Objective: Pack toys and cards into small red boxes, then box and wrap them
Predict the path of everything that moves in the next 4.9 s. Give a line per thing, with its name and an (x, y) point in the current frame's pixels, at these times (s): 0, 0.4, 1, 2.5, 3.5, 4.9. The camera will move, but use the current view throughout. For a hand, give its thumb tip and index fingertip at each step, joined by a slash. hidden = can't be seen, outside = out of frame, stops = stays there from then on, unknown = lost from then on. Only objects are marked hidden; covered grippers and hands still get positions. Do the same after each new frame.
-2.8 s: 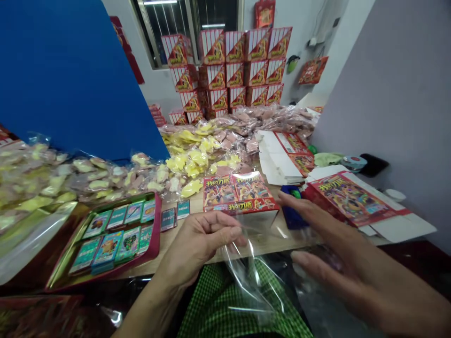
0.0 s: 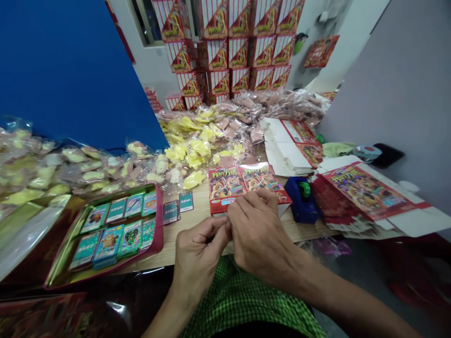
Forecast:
clear plastic wrapping film: (245, 233) (240, 237) hidden (253, 219) stops
left hand: (232, 224)/(238, 224) (208, 204)/(206, 207) (212, 194)/(208, 194) (211, 190)/(211, 186) (210, 200)/(207, 198) (214, 197)/(206, 206)

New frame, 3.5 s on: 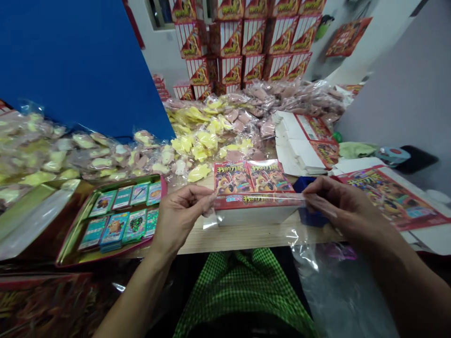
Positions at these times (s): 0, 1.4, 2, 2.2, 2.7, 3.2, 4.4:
clear plastic wrapping film: (257, 221) (256, 221) (255, 225) (253, 226) (254, 226) (257, 226) (236, 187)
left hand: (215, 196)/(212, 194) (219, 193)/(211, 202) (221, 193)/(213, 201) (221, 194)/(211, 203) (229, 198)/(216, 196) (236, 197)/(218, 197) (227, 155)/(224, 165)
right hand: (299, 196)/(305, 201) (298, 189)/(314, 203) (297, 188)/(312, 204) (295, 190)/(310, 204) (297, 190)/(306, 200) (293, 193)/(303, 203) (283, 173)/(275, 169)

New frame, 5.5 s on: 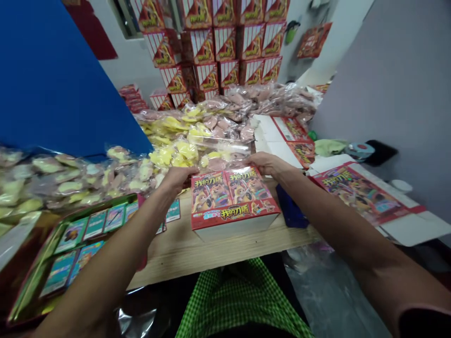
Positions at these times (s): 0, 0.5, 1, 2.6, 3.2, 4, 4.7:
red printed display box: (233, 203) (231, 209) (229, 217) (221, 215) (210, 208) stops
clear plastic wrapping film: (224, 174) (227, 187) (230, 204) (219, 209) (213, 206) (197, 210) (195, 215)

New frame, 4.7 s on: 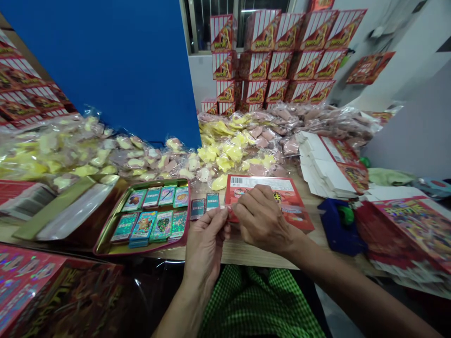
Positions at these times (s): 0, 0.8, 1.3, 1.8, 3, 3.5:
left hand: (233, 210)/(228, 218) (235, 207)/(233, 214) (226, 195)/(220, 194) (242, 195)/(232, 186) (233, 193)/(235, 190) (224, 212)/(220, 206)
right hand: (237, 212)/(236, 219) (234, 209)/(228, 210) unknown

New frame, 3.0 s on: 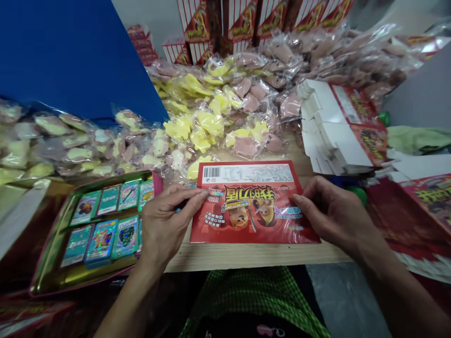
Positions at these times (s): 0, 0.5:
left hand: (204, 197)/(207, 192) (194, 225)/(192, 211)
right hand: (292, 197)/(307, 208) (304, 225)/(297, 207)

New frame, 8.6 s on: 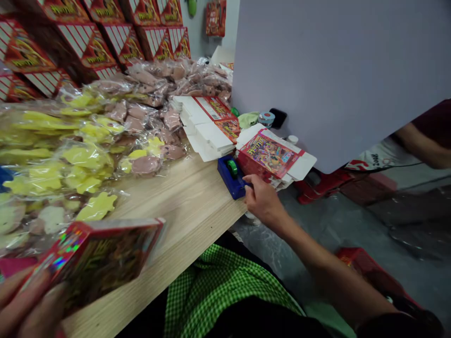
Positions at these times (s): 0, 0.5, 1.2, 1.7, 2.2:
right hand: (242, 191)/(237, 183) (238, 179)/(238, 181) (244, 196)/(247, 200) (136, 241)/(128, 209) (141, 237)/(148, 195)

